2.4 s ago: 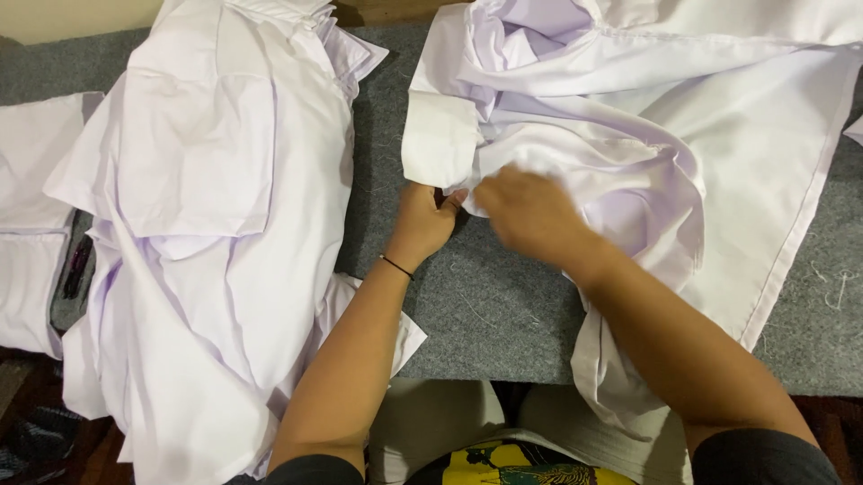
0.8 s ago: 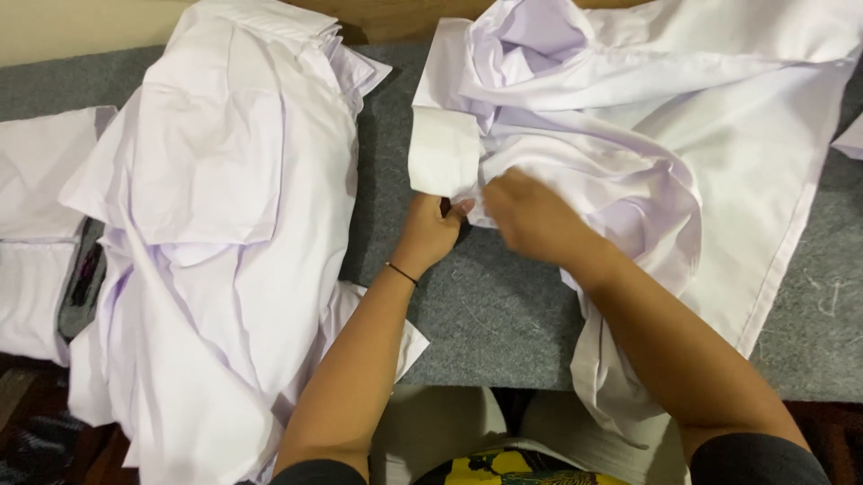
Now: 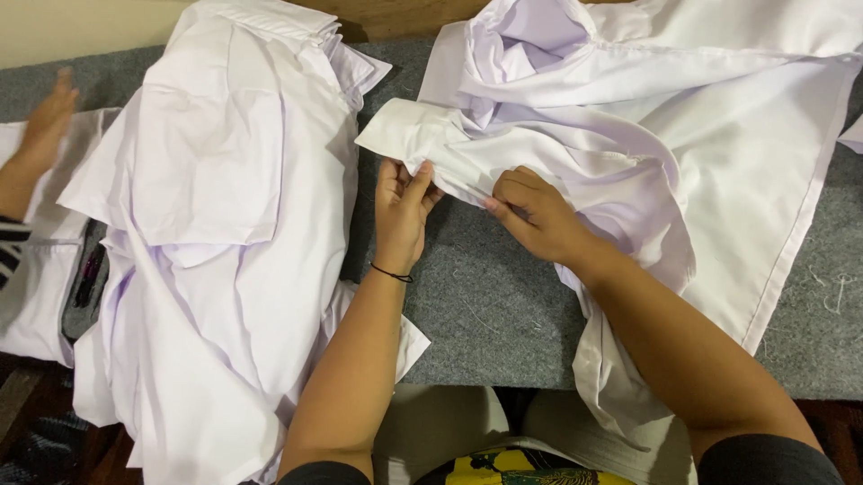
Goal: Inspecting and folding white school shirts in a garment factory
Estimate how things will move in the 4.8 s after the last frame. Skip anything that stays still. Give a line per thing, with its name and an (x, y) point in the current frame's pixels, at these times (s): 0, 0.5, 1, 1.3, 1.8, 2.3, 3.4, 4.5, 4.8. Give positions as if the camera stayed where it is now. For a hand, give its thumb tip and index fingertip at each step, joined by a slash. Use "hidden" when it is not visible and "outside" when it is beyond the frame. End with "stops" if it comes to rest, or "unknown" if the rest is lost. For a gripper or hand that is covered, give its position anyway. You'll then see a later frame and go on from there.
small black thread snips: (441, 203) (439, 200) (453, 202) (451, 205) (443, 201) (454, 210) (459, 213) (436, 196) (450, 201)
left hand: (427, 163)/(414, 145) (463, 183)/(468, 158) (473, 193)/(481, 172) (471, 191)/(478, 176) (465, 194)/(468, 184) (466, 203)/(465, 194) (466, 204)/(468, 204) (451, 199)/(453, 157) (449, 213)/(471, 163)
right hand: (484, 200)/(505, 214) (483, 180)/(478, 173) (485, 197)/(502, 211) (485, 196)/(510, 220) (484, 182)/(472, 173) (494, 201)/(492, 203) (504, 192)/(508, 197) (492, 232)/(471, 220) (481, 203)/(477, 181)

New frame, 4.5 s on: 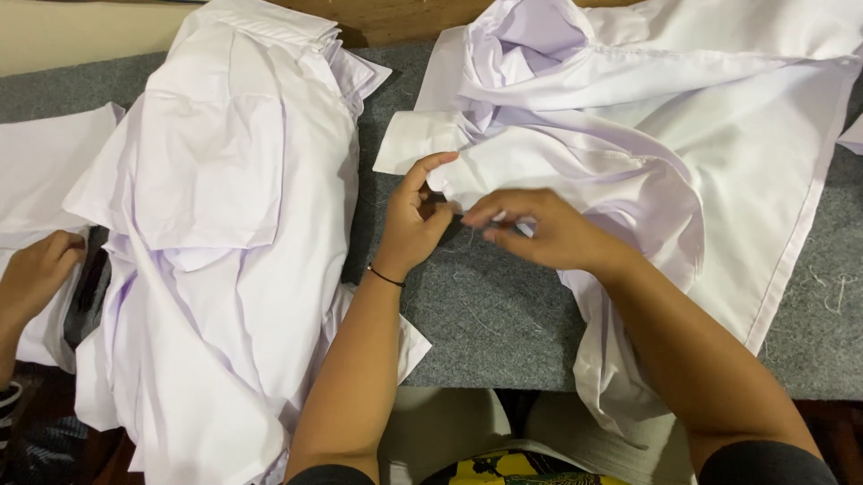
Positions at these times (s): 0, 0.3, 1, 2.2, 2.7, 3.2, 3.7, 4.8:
small black thread snips: (434, 199) (448, 204) hidden hidden hidden hidden hidden (474, 237)
left hand: (448, 202)/(451, 160) (447, 216)/(468, 166) (445, 184)/(463, 155) (453, 184)/(451, 146) (444, 179)/(426, 136) (412, 160)/(402, 131) (394, 157)/(362, 134) (493, 241)/(495, 239)
right hand: (489, 234)/(469, 223) (479, 206)/(475, 183) (478, 212)/(473, 213) (507, 194)/(511, 207) (479, 207)/(480, 181) (491, 226)/(503, 231) (549, 253)/(562, 246) (507, 246)/(512, 241)

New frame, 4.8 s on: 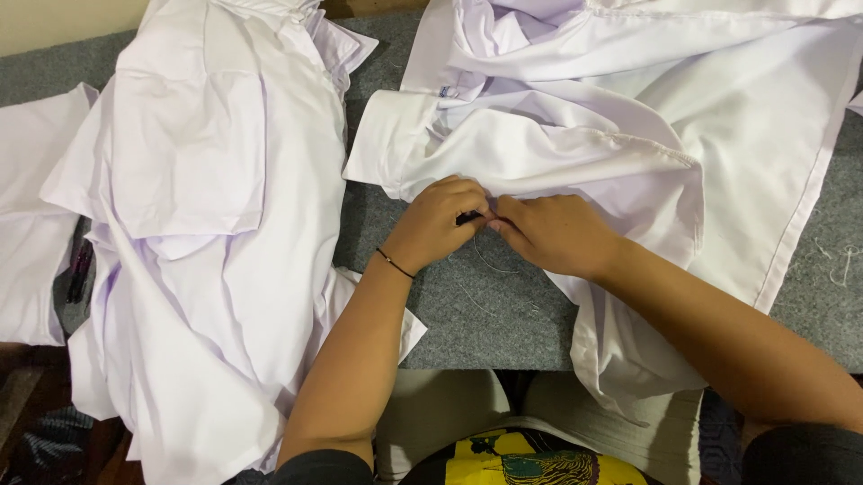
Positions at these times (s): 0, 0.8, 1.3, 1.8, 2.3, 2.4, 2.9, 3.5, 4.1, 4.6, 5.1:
small black thread snips: (468, 217) (456, 205) (458, 206) (454, 206) (456, 211) (458, 213) (467, 221) (467, 223) (462, 221) (455, 215) (444, 212)
left hand: (488, 220)/(490, 219) (484, 204)/(479, 204) (487, 204)/(480, 206) (481, 203)/(484, 198) (492, 217)/(490, 212) (489, 215)/(487, 215) (485, 227)/(488, 219) (477, 232)/(489, 222) (478, 234)/(493, 222) (473, 224)/(482, 221) (466, 223)/(468, 223)
right hand: (502, 226)/(508, 220) (518, 210)/(530, 218) (505, 202)/(512, 206) (528, 259)/(552, 247) (532, 260)/(556, 250) (531, 259)/(555, 251) (531, 255)/(556, 248) (540, 251)/(557, 246) (542, 245)/(556, 248) (534, 263)/(559, 259) (529, 300)/(537, 297)

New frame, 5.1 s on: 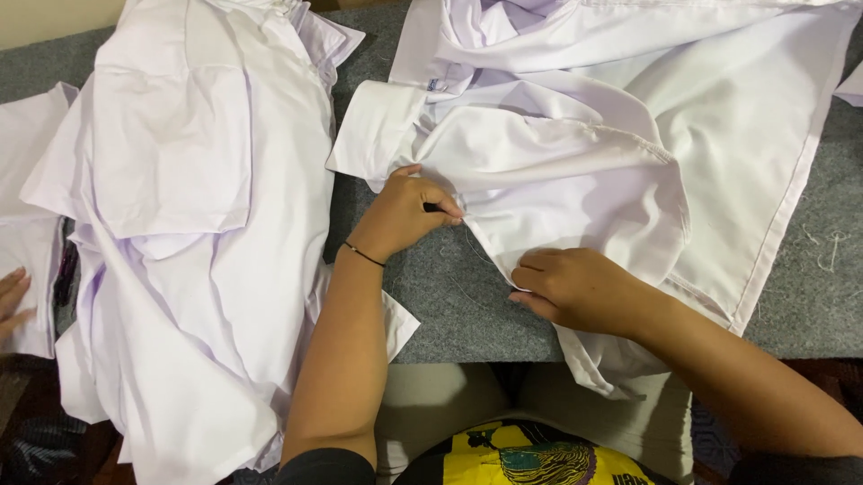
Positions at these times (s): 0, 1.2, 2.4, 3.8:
white school shirt: (614, 128) (613, 149) (626, 189) (622, 190)
small black thread snips: (433, 207) (453, 200) (488, 316) (463, 282)
left hand: (455, 219)/(457, 218) (465, 204)/(465, 190) (503, 305)/(509, 312) (485, 278)/(482, 280)
right hand: (520, 294)/(528, 290) (556, 372)/(573, 357) outside (545, 370)/(560, 371)

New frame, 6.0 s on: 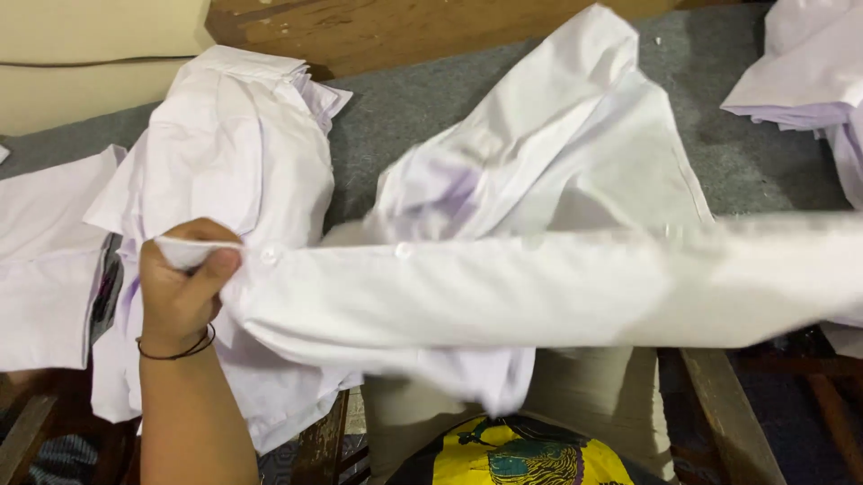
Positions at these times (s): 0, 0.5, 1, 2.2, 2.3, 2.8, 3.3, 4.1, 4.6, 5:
white school shirt: (539, 256) (546, 207) (535, 196) (544, 202) stops
left hand: (248, 244)/(250, 244) (384, 180)/(367, 186) (385, 195)/(385, 198) (382, 199)/(382, 208) stops

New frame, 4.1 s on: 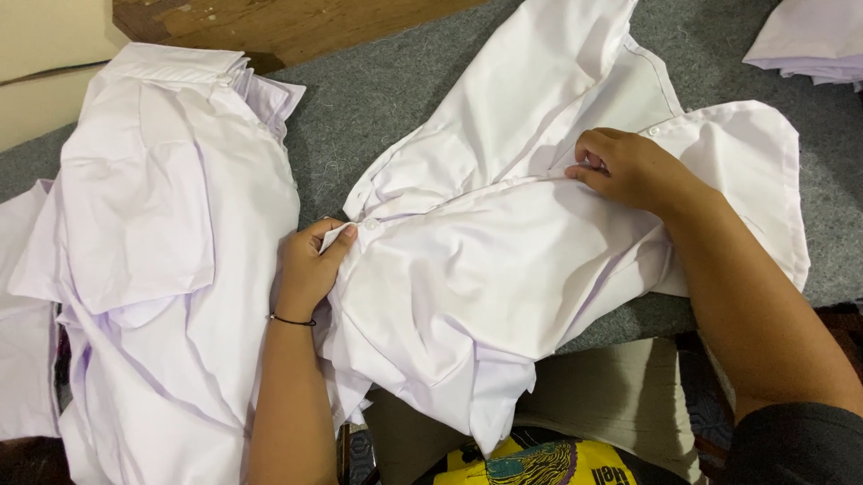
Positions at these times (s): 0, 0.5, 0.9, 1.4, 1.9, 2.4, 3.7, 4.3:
white school shirt: (546, 209) (547, 210) (545, 209) (538, 211) (540, 221) (543, 228) (504, 221) (486, 239)
left hand: (351, 227)/(352, 238) (350, 228)/(351, 239) (352, 229)/(351, 237) (352, 229)/(351, 233) (355, 233)/(354, 239) (373, 249)/(361, 221) (458, 342)/(478, 333) (380, 392)/(407, 400)
right hand: (579, 169)/(584, 164) (606, 133)/(610, 134) (647, 138)/(647, 130) (709, 114)/(694, 112) (681, 118)/(671, 123) (680, 131)/(678, 113) (511, 140)/(505, 126) (481, 116)/(484, 97)

